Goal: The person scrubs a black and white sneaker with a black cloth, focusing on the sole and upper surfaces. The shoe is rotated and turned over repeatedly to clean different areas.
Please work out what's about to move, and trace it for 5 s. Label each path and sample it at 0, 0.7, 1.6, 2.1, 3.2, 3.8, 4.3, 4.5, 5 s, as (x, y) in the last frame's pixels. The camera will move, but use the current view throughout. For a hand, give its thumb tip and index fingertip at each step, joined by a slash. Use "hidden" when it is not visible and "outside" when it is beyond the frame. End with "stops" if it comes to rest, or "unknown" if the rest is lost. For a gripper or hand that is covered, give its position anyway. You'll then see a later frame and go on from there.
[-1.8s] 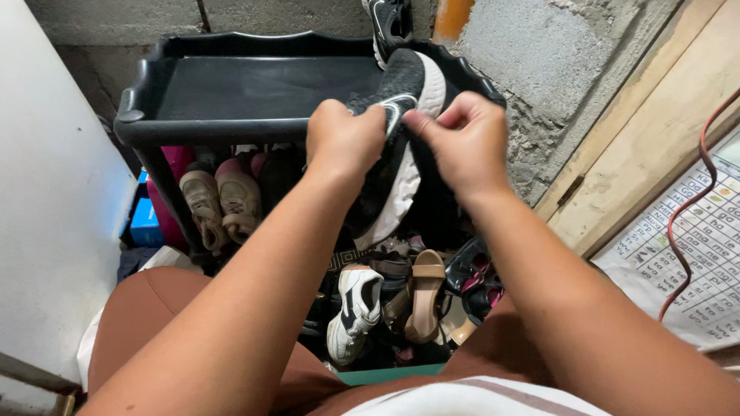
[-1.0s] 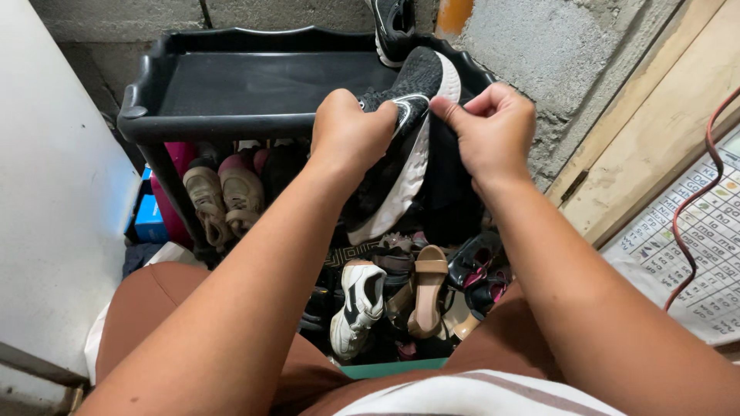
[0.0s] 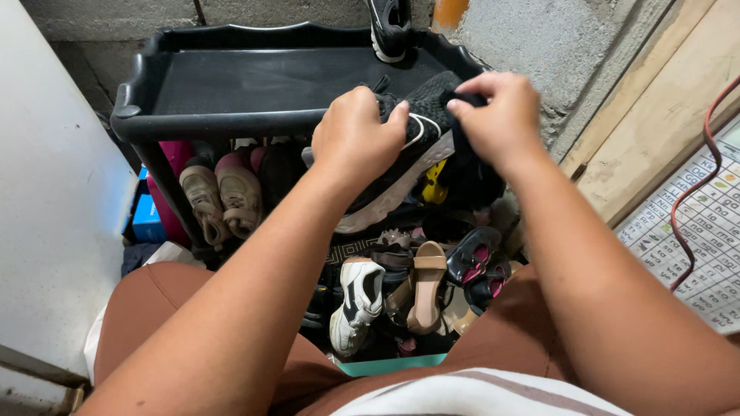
black sneaker with white sole: (405, 144) (398, 138) (402, 141) (402, 147) (393, 150) (392, 140) (377, 123) (379, 121) (376, 127)
black cloth: (469, 162) (461, 160) (465, 178) (484, 184) (440, 179) (442, 182) (431, 207) (425, 208) (431, 199)
left hand: (405, 106)/(373, 122) (397, 101)/(367, 110) (395, 110)/(365, 117) (399, 116)/(371, 121) (372, 94)/(379, 114) (345, 53)/(357, 56) (316, 42)/(365, 63) (319, 38)/(370, 53) (307, 41)/(347, 68)
right hand: (451, 102)/(462, 87) (451, 104)/(440, 91) (460, 123)/(434, 112) (479, 129)/(454, 120) (440, 112)/(422, 102) (422, 98)/(403, 88) (398, 127)/(379, 120) (388, 103)/(372, 91) (394, 100)/(374, 87)

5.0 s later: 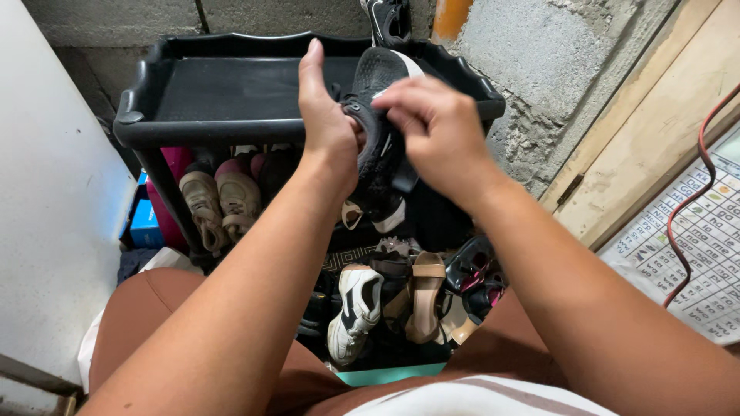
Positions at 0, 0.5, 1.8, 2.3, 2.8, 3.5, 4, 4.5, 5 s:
black sneaker with white sole: (377, 136) (374, 139) (381, 159) (374, 153) (370, 155) (380, 144) (408, 131) (406, 138) (385, 145)
black cloth: (430, 208) (422, 199) (436, 207) (424, 213) (418, 215) (436, 194) (441, 201) (424, 208) (487, 161)
left hand: (310, 52)/(349, 79) (307, 27)/(345, 103) (324, 40)/(339, 50) (312, 27)/(338, 69) (318, 39)/(333, 43) (348, 63)/(367, 79) (385, 104)/(392, 99) (400, 119)/(375, 143) (383, 120)/(351, 121)
right hand: (395, 110)/(376, 98) (395, 122)/(382, 98) (407, 134)/(396, 130) (397, 147)/(386, 141) (393, 143)/(384, 136) (400, 139)/(391, 126) (442, 129)/(430, 124) (437, 137)/(417, 124) (416, 126)/(419, 124)

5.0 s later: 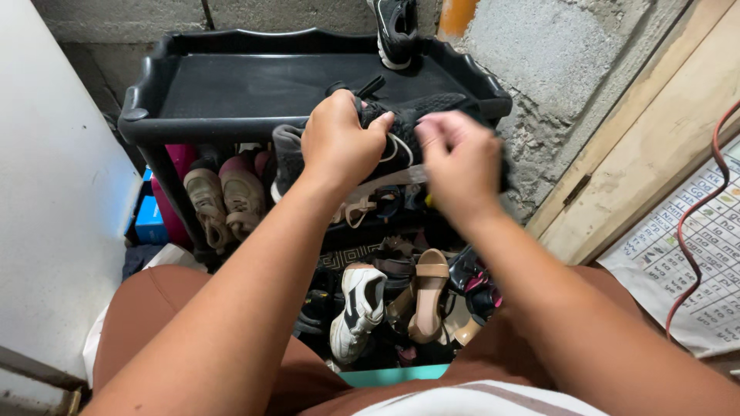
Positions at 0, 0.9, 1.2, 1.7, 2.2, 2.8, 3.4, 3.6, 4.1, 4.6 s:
black sneaker with white sole: (391, 144) (385, 150) (375, 154) (406, 66) (274, 62) (320, 106) (317, 97) (318, 95) (322, 101) (337, 108)
black cloth: (495, 162) (457, 207) (452, 213) (442, 192) (392, 174) (409, 225) (394, 219) (413, 211) (402, 226) (420, 210)
left hand: (389, 119)/(357, 120) (388, 125)/(360, 113) (385, 119)/(349, 102) (365, 214)/(327, 235) (296, 57)/(319, 51) (303, 85)/(345, 86) (310, 74)/(344, 78) (292, 65)/(330, 67) (302, 77)/(336, 85) (294, 82)/(346, 83)
right hand: (423, 126)/(426, 123) (485, 115)/(469, 115) (452, 144)/(455, 140) (481, 127)/(476, 130) (421, 118)/(405, 117) (367, 177)/(368, 173) (356, 182)/(354, 163) (404, 178)/(382, 170) (362, 187)/(352, 167) (413, 143)/(405, 137)

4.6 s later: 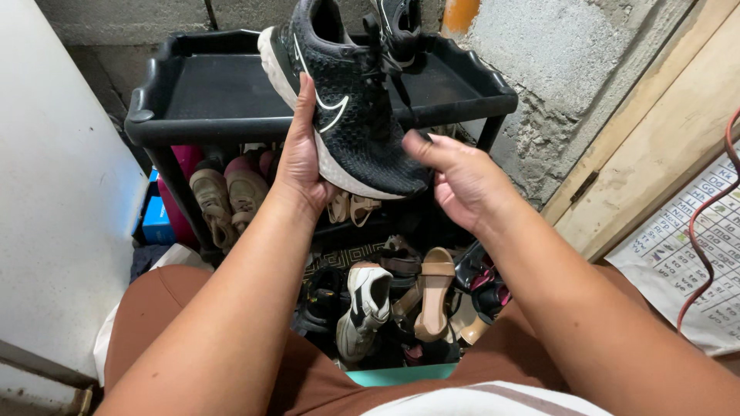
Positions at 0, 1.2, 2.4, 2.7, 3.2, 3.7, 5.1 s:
black sneaker with white sole: (345, 106) (357, 109) (373, 127) (393, 136) (381, 133) (376, 130) (371, 118)
black cloth: (428, 208) (415, 224) (445, 172) (454, 185) (453, 161) (414, 196) (440, 134)
left hand: (302, 81)/(352, 81) (375, 122)/(358, 137) (342, 100)/(367, 108) (354, 104)/(397, 126) (346, 100)/(371, 117) (363, 98)/(342, 106) (330, 86)/(342, 103)
right hand: (420, 140)/(412, 135) (382, 181)/(377, 164) (459, 98)/(452, 102) (428, 94)/(424, 87) (461, 80)/(467, 81) (395, 158)/(382, 141) (451, 99)/(444, 97)

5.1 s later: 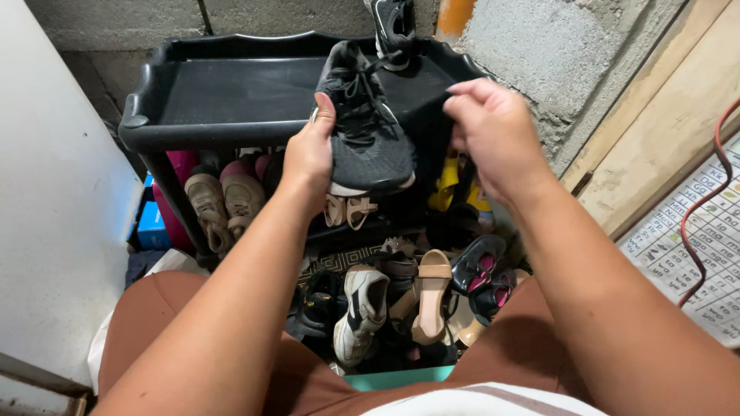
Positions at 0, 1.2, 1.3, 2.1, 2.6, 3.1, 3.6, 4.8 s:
black sneaker with white sole: (364, 122) (371, 123) (376, 121) (376, 124) (384, 129) (383, 124) (366, 118) (374, 119)
black cloth: (432, 139) (408, 95) (416, 78) (430, 135) (439, 141) (441, 135) (393, 124) (404, 200)
left hand: (323, 92)/(336, 107) (325, 93)/(382, 116) (330, 91)/(388, 116) (334, 91)/(389, 118) (341, 100)/(395, 128) (338, 96)/(398, 120) (318, 94)/(380, 112) (346, 89)/(360, 96)
right hand: (443, 103)/(436, 102) (409, 129)/(410, 121) (416, 112)/(416, 102) (419, 98)/(414, 86) (433, 91)/(434, 78) (441, 87)/(442, 76) (416, 128)/(404, 122) (388, 137)/(388, 135)

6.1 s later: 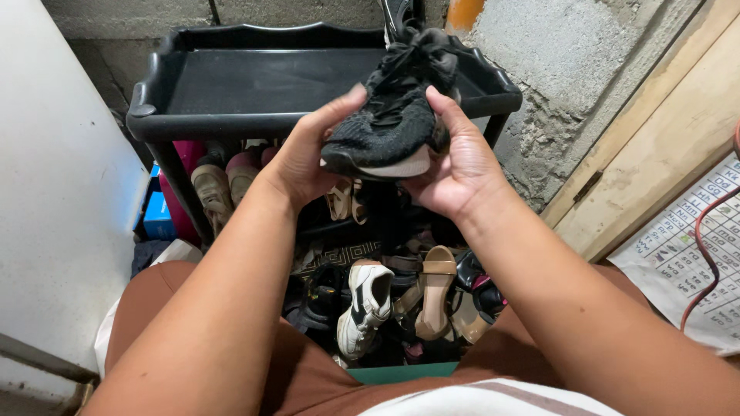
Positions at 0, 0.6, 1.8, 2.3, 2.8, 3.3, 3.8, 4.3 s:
black sneaker with white sole: (391, 110) (433, 86) (384, 86) (396, 93) (396, 100) stops
black cloth: (410, 206) (426, 175) (407, 151) (437, 167) (433, 177) (436, 179) (437, 178) (431, 180)
left hand: (355, 93)/(392, 105) (390, 94)/(386, 90) (343, 73)/(345, 92) (358, 71)/(360, 86) (360, 60)/(367, 85) (364, 65)/(374, 91) (366, 66)/(377, 96) (368, 65)/(374, 98)
right hand: (436, 94)/(414, 104) (454, 74)/(442, 85) (407, 105)/(426, 101) (421, 98)/(422, 87) (426, 100)/(423, 95) (434, 95)/(427, 97) (435, 101)/(429, 104) (428, 96)/(423, 94)

